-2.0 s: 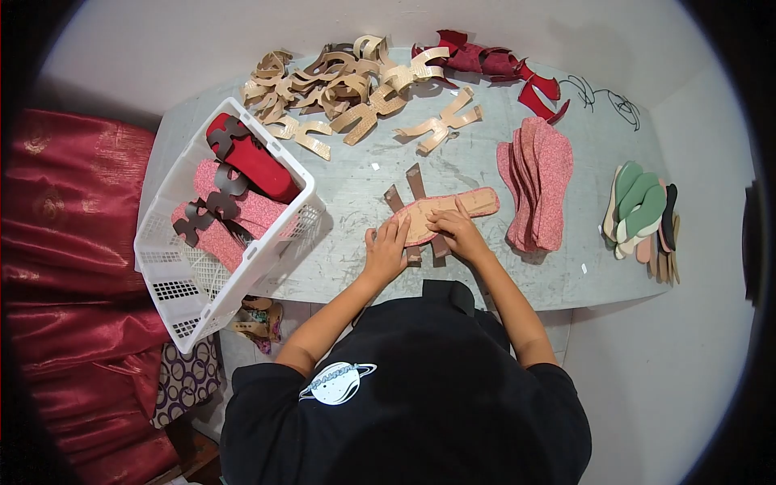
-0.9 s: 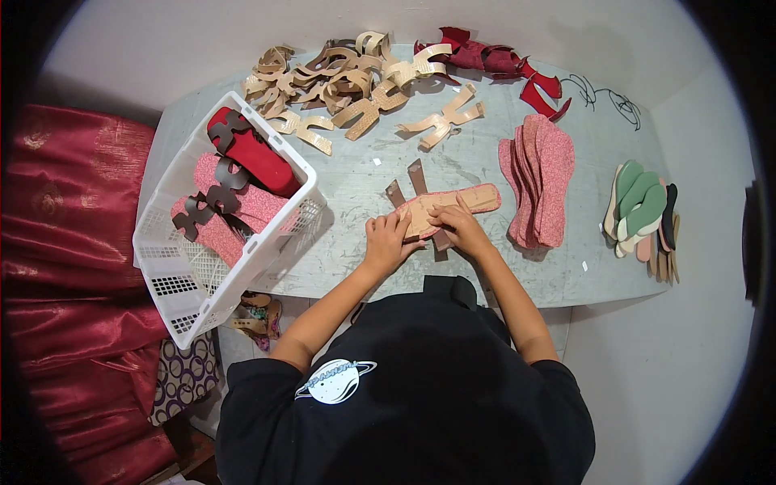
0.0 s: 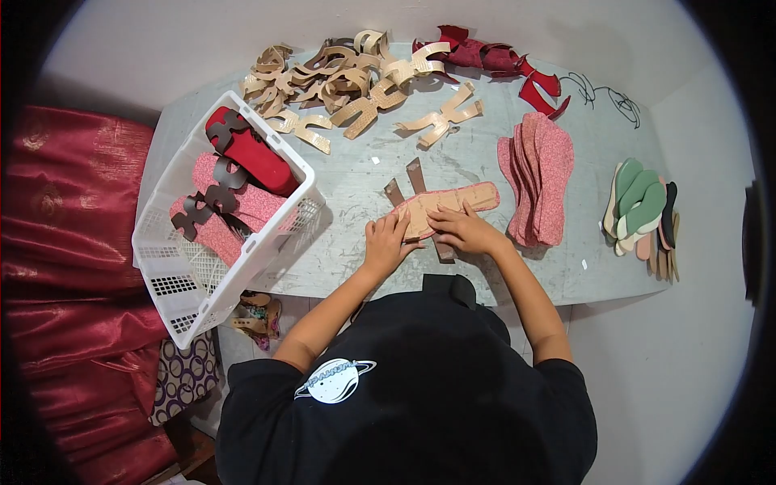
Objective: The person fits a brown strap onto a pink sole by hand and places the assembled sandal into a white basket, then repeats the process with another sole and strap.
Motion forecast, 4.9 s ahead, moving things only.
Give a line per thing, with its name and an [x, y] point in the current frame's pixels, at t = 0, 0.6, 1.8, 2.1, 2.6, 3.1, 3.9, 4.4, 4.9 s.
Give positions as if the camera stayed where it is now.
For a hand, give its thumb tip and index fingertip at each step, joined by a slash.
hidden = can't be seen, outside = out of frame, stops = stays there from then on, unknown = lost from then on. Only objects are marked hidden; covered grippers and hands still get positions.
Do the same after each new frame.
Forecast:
left hand: [422, 247]/[409, 214] [420, 246]/[407, 212] [423, 242]/[394, 196] [423, 242]/[396, 197] [417, 240]/[393, 195] [414, 236]/[392, 194] [414, 237]/[386, 191] [410, 232]/[383, 193] [413, 233]/[402, 198]

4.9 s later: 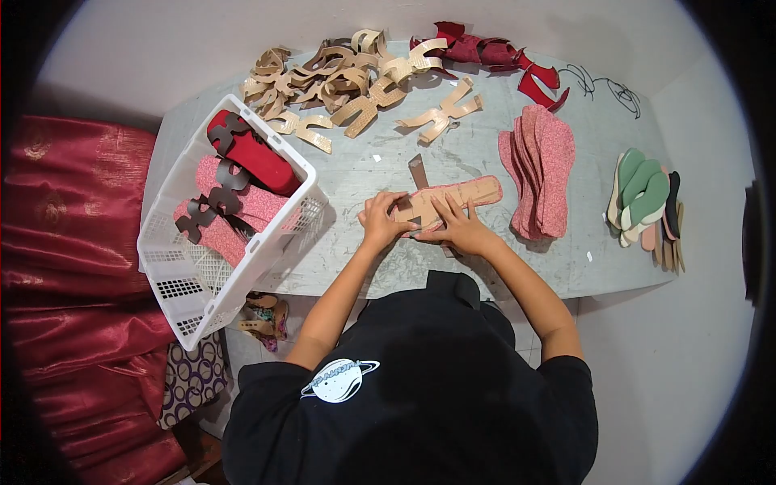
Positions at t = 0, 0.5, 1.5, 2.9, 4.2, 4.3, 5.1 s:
brown strap: [420, 181] [409, 207] [413, 214] [420, 185] [424, 202] stops

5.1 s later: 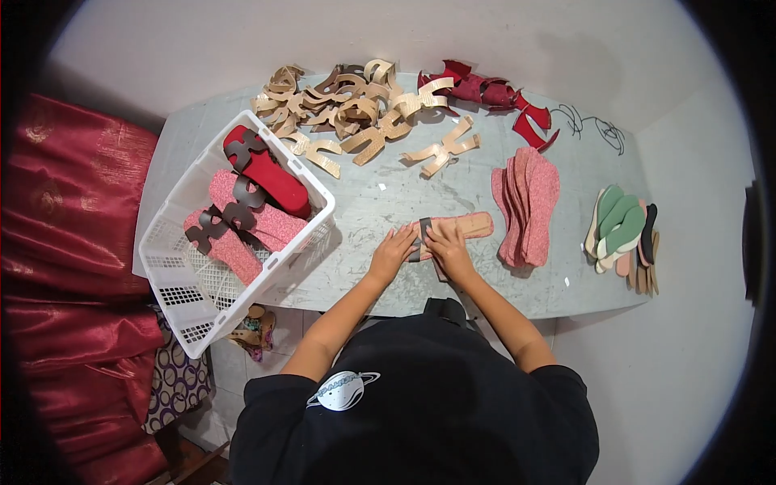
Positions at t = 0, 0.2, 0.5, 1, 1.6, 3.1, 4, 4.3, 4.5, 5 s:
right hand: [428, 252]/[424, 241] [429, 257]/[425, 241] [429, 259]/[427, 242] [457, 275]/[443, 259] [449, 276]/[439, 269] [429, 237]/[426, 232] [428, 236]/[426, 230] stops

